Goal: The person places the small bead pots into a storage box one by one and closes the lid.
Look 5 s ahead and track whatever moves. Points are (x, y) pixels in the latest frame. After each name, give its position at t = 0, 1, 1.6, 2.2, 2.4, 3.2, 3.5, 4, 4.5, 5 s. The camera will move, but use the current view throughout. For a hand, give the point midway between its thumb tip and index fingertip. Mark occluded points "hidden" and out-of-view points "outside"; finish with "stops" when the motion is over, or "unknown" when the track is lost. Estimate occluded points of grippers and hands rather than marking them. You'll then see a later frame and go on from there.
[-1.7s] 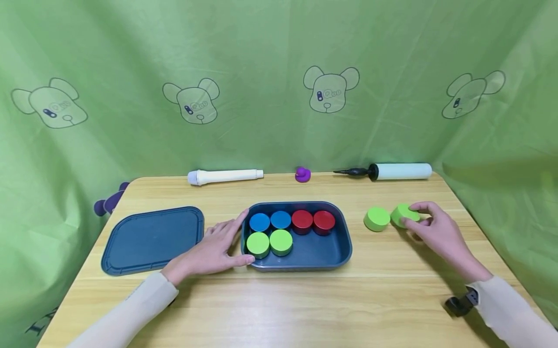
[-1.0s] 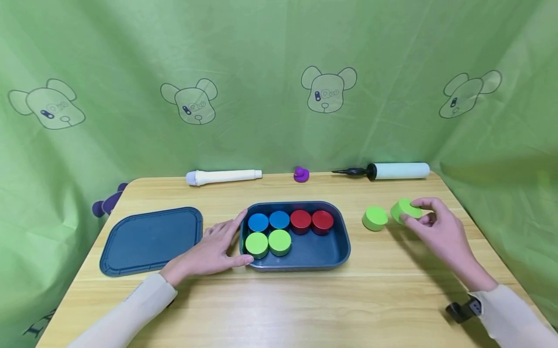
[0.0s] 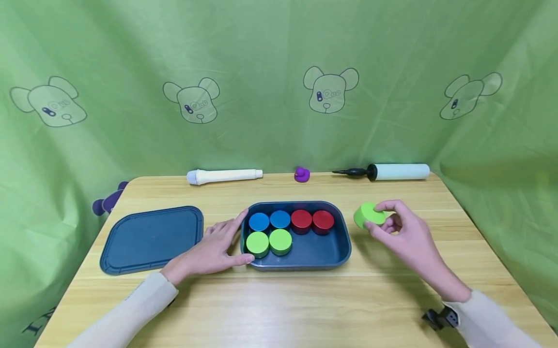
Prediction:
green bead pot: (371, 216) (317, 233) (306, 240) stops
right hand: (383, 217) (332, 235) (322, 242) (319, 244) (319, 245) (329, 239) (335, 232) (358, 218) (374, 214) (387, 216)

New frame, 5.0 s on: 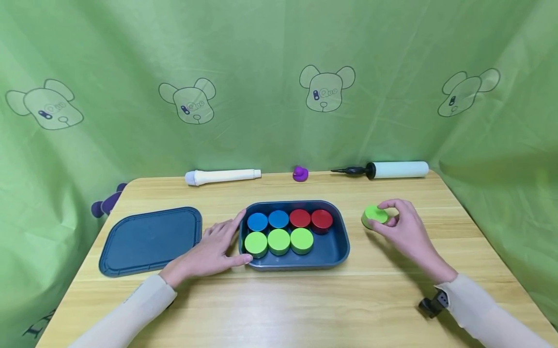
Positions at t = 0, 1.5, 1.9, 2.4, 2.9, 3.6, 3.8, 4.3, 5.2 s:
green bead pot: (375, 217) (371, 217) (365, 218) (352, 222) (335, 230) (327, 240) stops
right hand: (385, 214) (385, 216) (380, 218) (366, 224) (348, 232) (342, 244) (340, 245) (337, 245) (344, 232)

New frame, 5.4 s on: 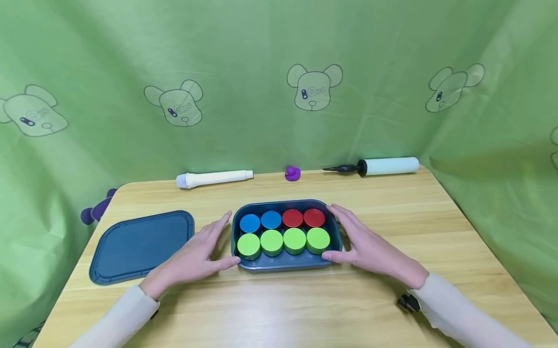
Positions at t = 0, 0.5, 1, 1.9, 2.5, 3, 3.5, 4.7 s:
dark blue box lid: (142, 246) (142, 246) (142, 246) (142, 246) (144, 248) (144, 248) (151, 247) (176, 228)
left hand: (249, 233) (215, 227) (167, 229) (113, 249) (117, 250) (117, 248) (121, 244) (145, 227)

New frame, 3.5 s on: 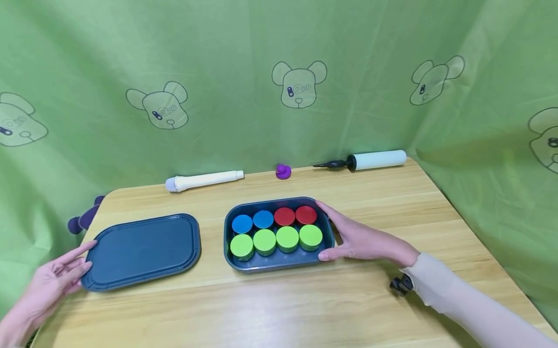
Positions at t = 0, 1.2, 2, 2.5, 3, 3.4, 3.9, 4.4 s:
dark blue box lid: (141, 252) (165, 232) (218, 218) (246, 217) (270, 217) (275, 212) (276, 194) (276, 217)
left hand: (110, 251) (133, 233) (184, 215) (210, 213) (232, 214) (236, 212) (232, 205) (238, 211)
right hand: (330, 225) (328, 211) (295, 201) (307, 204) (328, 201) (339, 201) (342, 195) (341, 201)

